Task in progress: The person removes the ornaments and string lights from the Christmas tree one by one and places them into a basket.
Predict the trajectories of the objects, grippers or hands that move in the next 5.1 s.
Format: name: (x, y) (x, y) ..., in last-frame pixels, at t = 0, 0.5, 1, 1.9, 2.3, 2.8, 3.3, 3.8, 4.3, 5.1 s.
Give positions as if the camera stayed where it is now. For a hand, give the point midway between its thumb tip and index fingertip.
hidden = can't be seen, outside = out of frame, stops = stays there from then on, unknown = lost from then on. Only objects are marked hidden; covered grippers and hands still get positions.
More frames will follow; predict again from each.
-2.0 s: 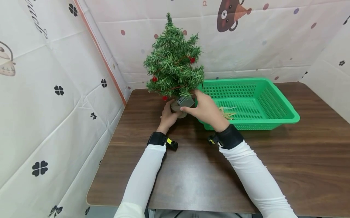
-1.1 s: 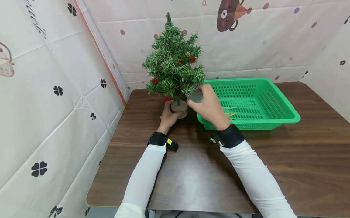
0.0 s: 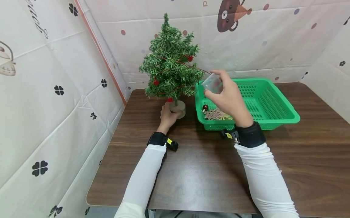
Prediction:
small green Christmas tree: (171, 65) (171, 66) (171, 67) (170, 67) (169, 67) (168, 67) stops
red string lights with clear battery box: (212, 83) (215, 80) (219, 78) (220, 77) (223, 77) (229, 75) (232, 73) (240, 72) (249, 69) (218, 70)
right hand: (209, 80) (212, 75) (215, 72) (216, 70) (218, 69) (224, 68) (226, 65) (234, 61) (246, 60) (237, 64)

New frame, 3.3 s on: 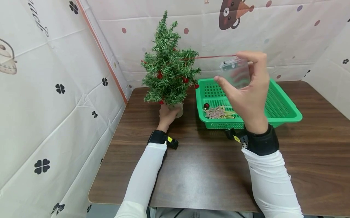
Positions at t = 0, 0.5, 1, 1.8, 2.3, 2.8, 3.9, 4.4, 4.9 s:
red string lights with clear battery box: (235, 71) (243, 70) (253, 67) (221, 68) (216, 70) (215, 71) (210, 72) (210, 72) (207, 73)
right hand: (229, 63) (238, 59) (249, 58) (240, 62) (238, 67) (236, 71) (231, 72) (236, 74) (232, 77)

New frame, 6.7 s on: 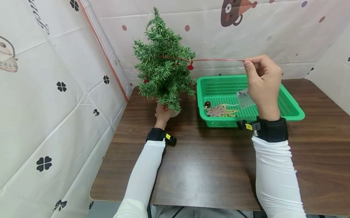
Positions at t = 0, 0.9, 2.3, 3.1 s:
right hand: (248, 60) (255, 56) (265, 56) (276, 52)

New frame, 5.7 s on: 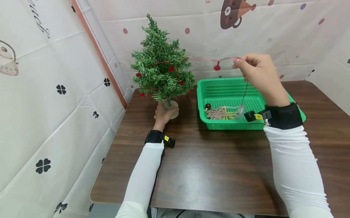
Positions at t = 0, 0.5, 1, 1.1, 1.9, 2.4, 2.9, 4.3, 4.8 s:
red string lights with clear battery box: (218, 62) (217, 51) (210, 26) (209, 24) (221, 61) (219, 73) (215, 70) (210, 64) (208, 68)
right hand: (237, 64) (228, 48) (216, 22) (216, 19) (228, 55) (228, 69) (235, 71) (251, 64) (263, 67)

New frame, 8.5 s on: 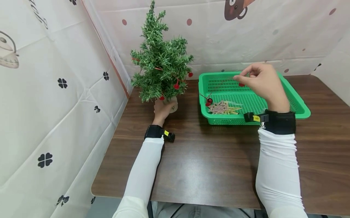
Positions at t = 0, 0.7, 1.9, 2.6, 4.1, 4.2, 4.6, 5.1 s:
red string lights with clear battery box: (208, 102) (207, 102) (191, 85) (194, 72) (196, 74) (190, 77) (198, 76) (207, 81)
right hand: (241, 78) (225, 101) (192, 90) (203, 77) (217, 73) (210, 77) (221, 73) (230, 80)

